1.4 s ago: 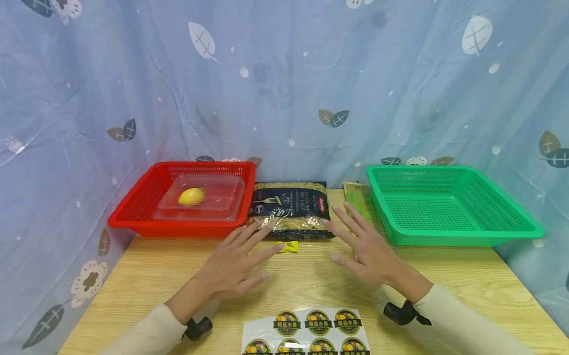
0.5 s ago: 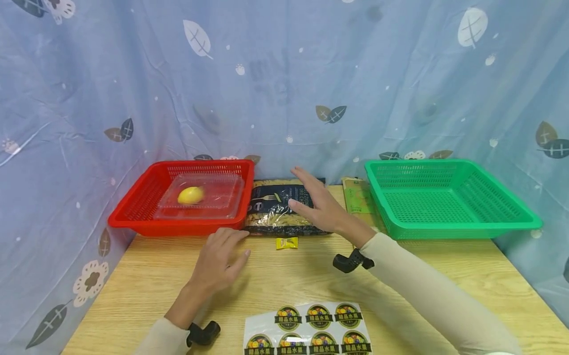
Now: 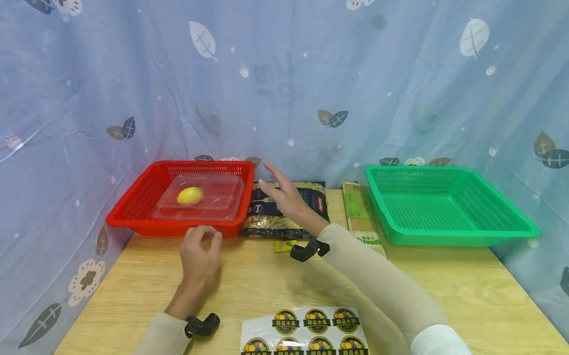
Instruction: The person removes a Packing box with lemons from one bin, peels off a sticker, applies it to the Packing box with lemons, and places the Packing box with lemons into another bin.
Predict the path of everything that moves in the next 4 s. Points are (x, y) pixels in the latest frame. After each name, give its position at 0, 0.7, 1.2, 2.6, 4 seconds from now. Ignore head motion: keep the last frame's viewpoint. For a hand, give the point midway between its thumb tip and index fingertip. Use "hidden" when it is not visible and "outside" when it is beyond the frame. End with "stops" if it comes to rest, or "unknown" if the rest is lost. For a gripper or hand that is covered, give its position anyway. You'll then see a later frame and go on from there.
clear plastic box with a lemon: (199, 196) (199, 196) (199, 196) (189, 196) (192, 185)
left hand: (216, 236) (172, 228) (159, 227) (149, 225) (146, 226)
right hand: (262, 171) (239, 160) (229, 169) (215, 195) (222, 178)

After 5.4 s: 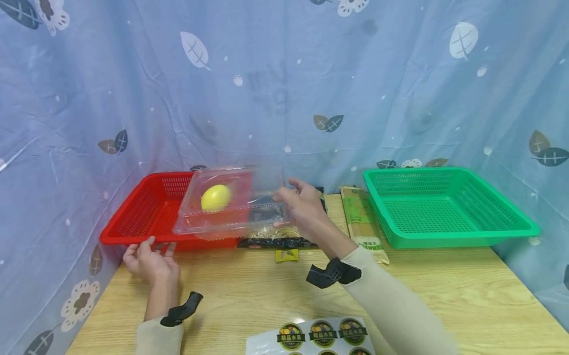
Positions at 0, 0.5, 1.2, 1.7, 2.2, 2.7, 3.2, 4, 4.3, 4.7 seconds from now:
clear plastic box with a lemon: (229, 201) (251, 214) (276, 236) (285, 254) (293, 265) (295, 273) (298, 277) stops
left hand: (142, 239) (141, 241) (142, 238) (143, 238) (142, 237) (142, 237) (143, 236) (192, 250) (217, 264) (242, 304)
right hand: (283, 185) (304, 201) (327, 227) (335, 245) (342, 257) (342, 264) (345, 267) (353, 256) (347, 266) (330, 309)

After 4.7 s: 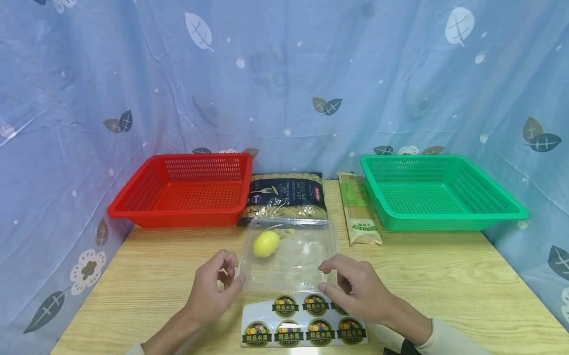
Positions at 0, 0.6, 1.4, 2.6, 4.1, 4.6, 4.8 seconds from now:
round black and gold fruit sticker: (284, 306) (284, 306) (284, 306) (282, 313) (281, 317) (282, 304) (285, 298)
left hand: (241, 276) (258, 301) (268, 320) (265, 324) stops
right hand: (323, 281) (330, 273) (300, 309) (283, 314) (284, 313) (287, 303) (291, 297)

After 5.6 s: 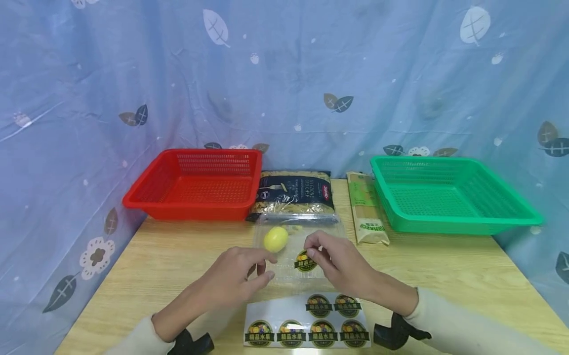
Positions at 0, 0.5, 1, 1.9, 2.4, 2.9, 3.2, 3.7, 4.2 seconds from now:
round black and gold fruit sticker: (306, 261) (307, 241) (303, 235) stops
left hand: (276, 273) (293, 241) (294, 234) (294, 236) (294, 236) (291, 235) (284, 230) (274, 227) (269, 229)
right hand: (309, 255) (310, 234) (307, 229) (302, 237) (306, 231) (305, 225) (306, 226) (309, 221) (322, 213)

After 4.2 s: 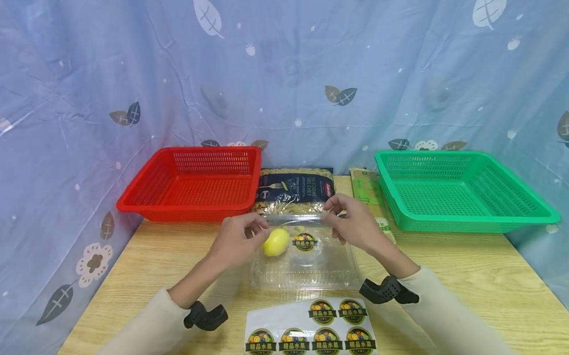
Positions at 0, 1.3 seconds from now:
left hand: (269, 233) (250, 237)
right hand: (325, 215) (416, 185)

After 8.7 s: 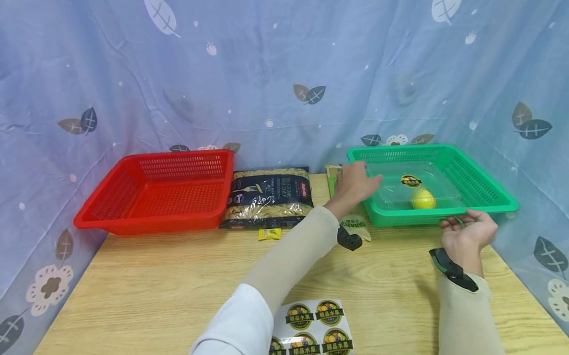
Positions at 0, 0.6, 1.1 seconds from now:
left hand: (377, 171) (349, 171) unknown
right hand: (471, 216) (509, 218) unknown

